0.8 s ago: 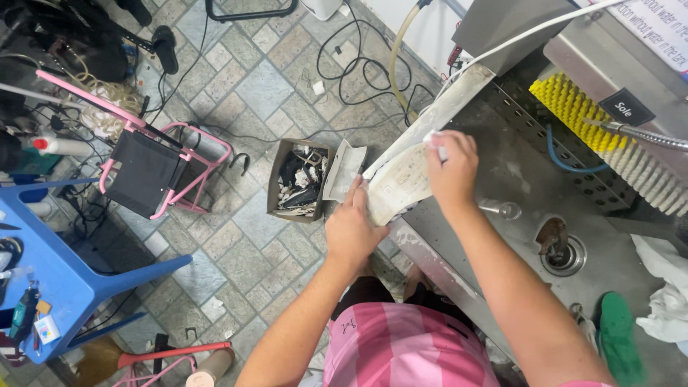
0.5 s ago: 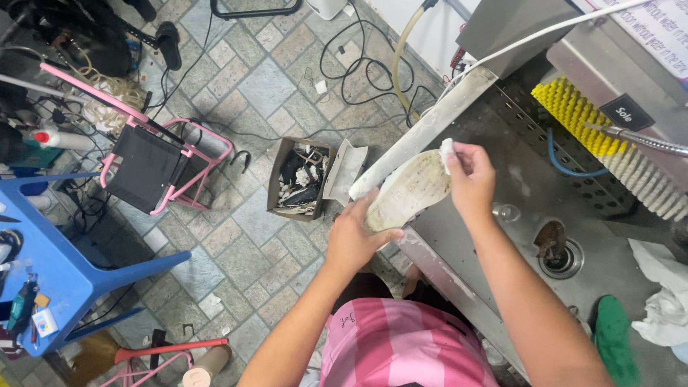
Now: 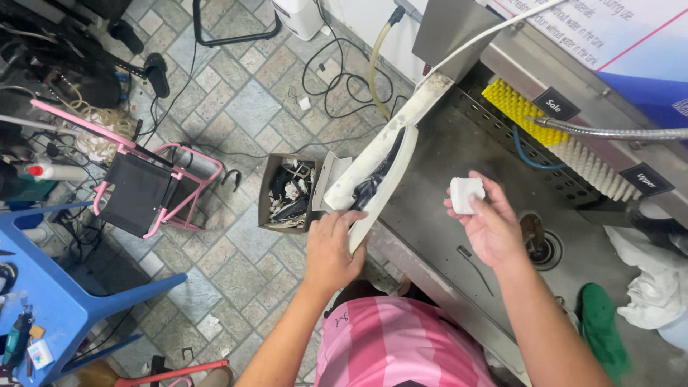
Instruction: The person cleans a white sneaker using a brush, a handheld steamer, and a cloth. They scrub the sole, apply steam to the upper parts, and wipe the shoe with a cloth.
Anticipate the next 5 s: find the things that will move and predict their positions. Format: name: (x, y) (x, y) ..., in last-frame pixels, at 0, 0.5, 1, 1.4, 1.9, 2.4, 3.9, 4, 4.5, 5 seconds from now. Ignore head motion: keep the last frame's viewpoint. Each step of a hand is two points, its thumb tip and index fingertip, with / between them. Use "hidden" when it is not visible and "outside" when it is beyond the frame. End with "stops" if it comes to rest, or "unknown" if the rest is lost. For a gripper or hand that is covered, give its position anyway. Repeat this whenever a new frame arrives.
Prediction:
black sneaker with white sole: (378, 185) (382, 198) (372, 201) (369, 208) (377, 203) (375, 199) (390, 213) (386, 211) (419, 219) (448, 222)
white sponge: (466, 195) (438, 190) (409, 175) (412, 189) (411, 203) (375, 252) (391, 273) (392, 275) (462, 220) (489, 231)
left hand: (363, 244)/(361, 215) (372, 232)/(354, 226) (364, 224)/(356, 217) (360, 224)/(350, 227) (366, 220)/(356, 219) (362, 218)/(353, 223) (384, 213)/(377, 230) (383, 208)/(378, 224) (432, 211)/(433, 218) (458, 210)/(458, 219)
right hand: (479, 196)/(473, 176) (442, 192)/(443, 175) (402, 174)/(407, 164) (407, 191)/(413, 184) (402, 204)/(406, 195) (366, 251)/(370, 240) (391, 264)/(395, 253) (386, 272)/(390, 263) (457, 220)/(462, 209) (481, 225)/(486, 217)

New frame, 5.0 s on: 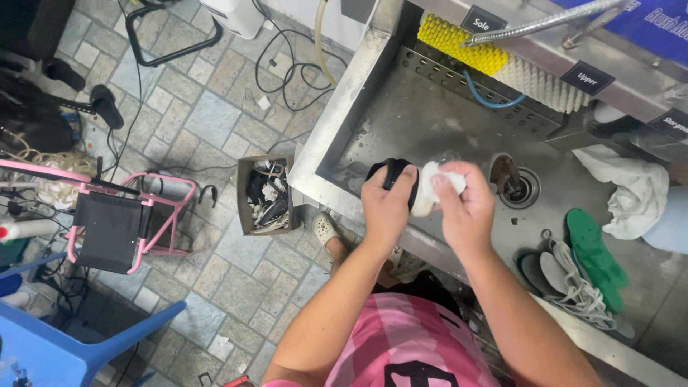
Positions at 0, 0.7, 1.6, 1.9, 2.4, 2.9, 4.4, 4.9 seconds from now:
black sneaker with white sole: (404, 183) (398, 180) (497, 223) outside outside outside outside (472, 232)
white sponge: (447, 182) (433, 202) (591, 367) outside outside hidden outside hidden
left hand: (411, 167)/(414, 177) (400, 167)/(405, 178) (525, 244)/(511, 242) outside outside outside outside (472, 245)/(474, 223)
right hand: (438, 178)/(441, 169) (426, 192)/(427, 186) (595, 363)/(605, 355) outside outside outside outside (592, 386)/outside

